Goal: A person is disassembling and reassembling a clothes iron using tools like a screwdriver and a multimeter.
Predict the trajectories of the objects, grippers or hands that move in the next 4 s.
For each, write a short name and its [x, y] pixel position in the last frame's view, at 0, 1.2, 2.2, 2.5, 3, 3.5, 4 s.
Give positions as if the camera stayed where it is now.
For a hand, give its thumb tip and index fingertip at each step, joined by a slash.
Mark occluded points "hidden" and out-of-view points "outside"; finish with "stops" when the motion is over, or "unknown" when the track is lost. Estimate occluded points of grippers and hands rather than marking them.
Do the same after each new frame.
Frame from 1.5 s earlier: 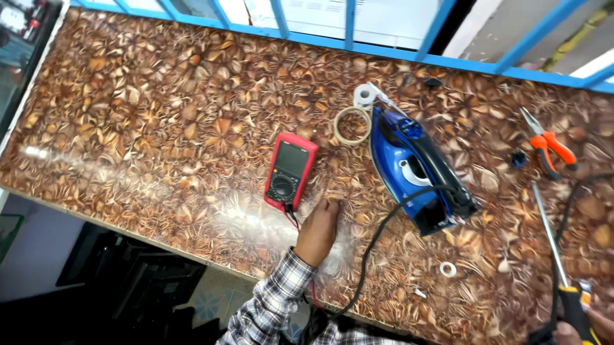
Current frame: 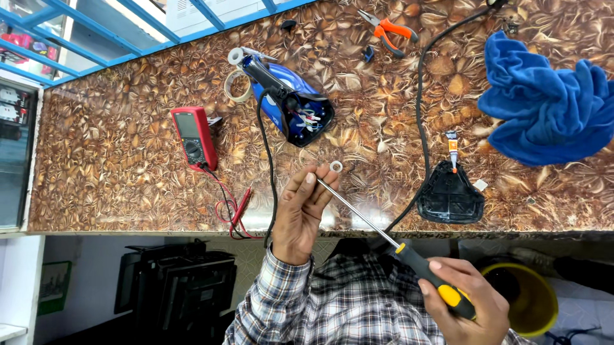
black and yellow screwdriver: [398, 247] [345, 167] [338, 158] [338, 152] stops
left hand: [310, 179]/[314, 168] [309, 129]/[272, 93] [294, 123]/[272, 97] [274, 95]/[266, 56] [272, 99]/[292, 75] [265, 95]/[290, 76] [264, 94]/[287, 74]
right hand: [426, 281]/[437, 262] [366, 188]/[373, 182] [349, 188]/[366, 169] [353, 178]/[372, 173] [349, 182]/[376, 169] [360, 173]/[370, 170] [349, 177]/[368, 170]

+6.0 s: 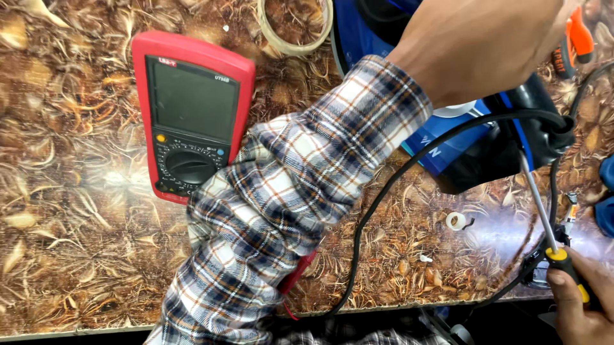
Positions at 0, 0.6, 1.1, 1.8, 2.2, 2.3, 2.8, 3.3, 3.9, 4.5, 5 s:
black and yellow screwdriver: [554, 247] [536, 237] [536, 239] [547, 242] [553, 247] [553, 241] [554, 250] [553, 238] stops
blue and black clothes iron: [459, 105] [446, 95] [448, 94] [443, 83] stops
left hand: [555, 8]/[505, 29] [568, 72]/[500, 88] [565, 68]/[509, 85] [561, 46]/[507, 67] [561, 46]/[503, 65] [562, 42]/[506, 62] [562, 51]/[505, 70] [555, 48]/[502, 66] [558, 52]/[504, 68] stops
right hand: [554, 268]/[570, 248] [541, 264]/[558, 240] [549, 252]/[515, 262] [566, 259]/[562, 246] [563, 291]/[555, 278] [547, 273]/[535, 259] [584, 265]/[535, 261] [567, 241]/[544, 263] [574, 244]/[550, 256] [575, 236]/[548, 259] [555, 252]/[547, 253]

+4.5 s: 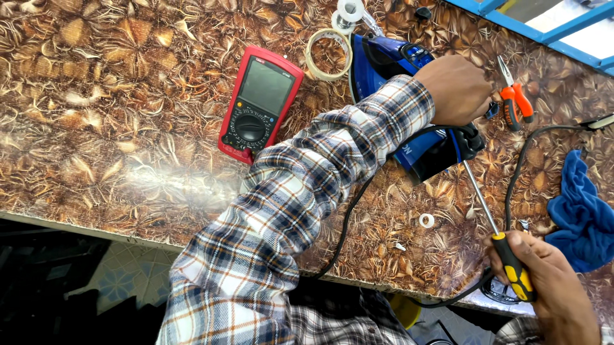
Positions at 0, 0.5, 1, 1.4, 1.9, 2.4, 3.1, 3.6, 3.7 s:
black and yellow screwdriver: [496, 232] [492, 228] [490, 231] [486, 233] [493, 229] [490, 229] [480, 254] [462, 255] [452, 252]
blue and black clothes iron: [419, 107] [417, 108] [416, 109] [415, 109] [413, 108] [416, 108] [459, 119] [488, 131] [498, 136]
left hand: [493, 98]/[458, 105] [492, 99]/[458, 107] [492, 97]/[458, 106] [492, 97]/[457, 107] [490, 95]/[453, 105] [489, 98]/[452, 107] [514, 132]/[478, 128] [487, 153]/[491, 139] [494, 149]/[497, 134]
right hand: [509, 231]/[492, 252] [494, 241]/[489, 244] [473, 257]/[478, 246] [497, 238]/[480, 250] [489, 243]/[500, 237] [480, 252]/[491, 236] [490, 269]/[477, 259] [468, 274]/[458, 253] [462, 268]/[448, 248]

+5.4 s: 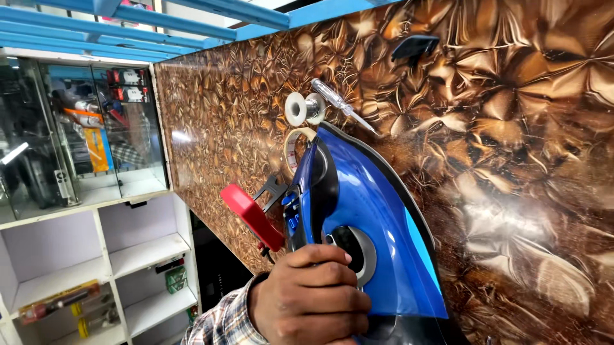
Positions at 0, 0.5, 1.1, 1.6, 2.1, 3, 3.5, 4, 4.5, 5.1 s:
blue and black clothes iron: [365, 244] [363, 248] [342, 321] [332, 316] [294, 340] [294, 305] [285, 298] [292, 298] [282, 309] [267, 287]
left hand: [360, 337]/[362, 322] outside/[340, 316] outside/[335, 332] outside/[348, 294] [282, 332]/[290, 321] outside/[282, 329] outside outside outside [256, 325]/[254, 307]

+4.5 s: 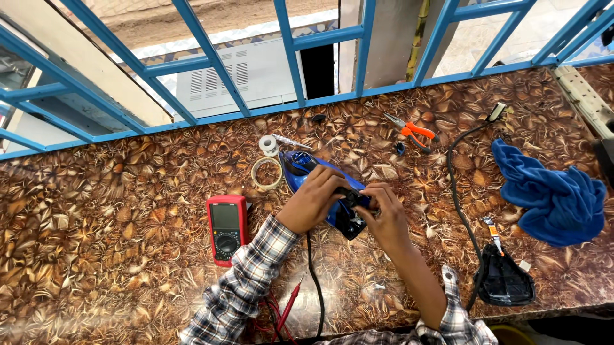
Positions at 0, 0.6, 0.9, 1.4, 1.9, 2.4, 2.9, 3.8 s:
blue and black clothes iron: [328, 193] [315, 190] [311, 188] [308, 194] [299, 190] [300, 190] [306, 189] [319, 187]
left hand: [346, 194]/[349, 187] [322, 198]/[322, 183] [294, 169]/[315, 167] [298, 163]/[310, 160] [302, 166]/[309, 160] [302, 166]/[311, 161] [306, 165]/[314, 163] [326, 169]/[332, 165]
right hand: [354, 208]/[360, 194] [338, 206]/[345, 183] [341, 209]/[347, 186] [348, 212]/[347, 184] [316, 189]/[313, 165] [320, 191]/[318, 170] [328, 188]/[333, 178] [350, 191]/[347, 200]

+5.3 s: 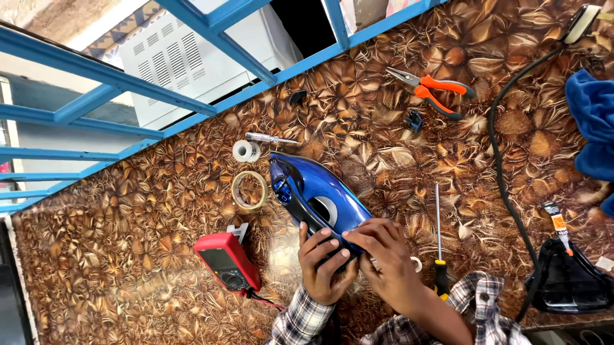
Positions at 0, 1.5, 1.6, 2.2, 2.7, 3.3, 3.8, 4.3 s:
blue and black clothes iron: [321, 206] [327, 209] [327, 207] [321, 202] [313, 201] [321, 210] [330, 218] [345, 215]
left hand: [355, 258]/[347, 252] [348, 230]/[344, 224] [350, 223]/[334, 224] [351, 218]/[320, 230] [342, 210]/[326, 220] [277, 202]/[284, 197] [295, 221]/[321, 215] [324, 199]/[337, 194]
right hand: [358, 255]/[348, 238] [360, 263]/[354, 257] [363, 256]/[365, 262] [352, 254]/[343, 237] [349, 250]/[339, 231] [378, 251]/[371, 227] [464, 294]/[456, 276] [460, 336]/[456, 322]

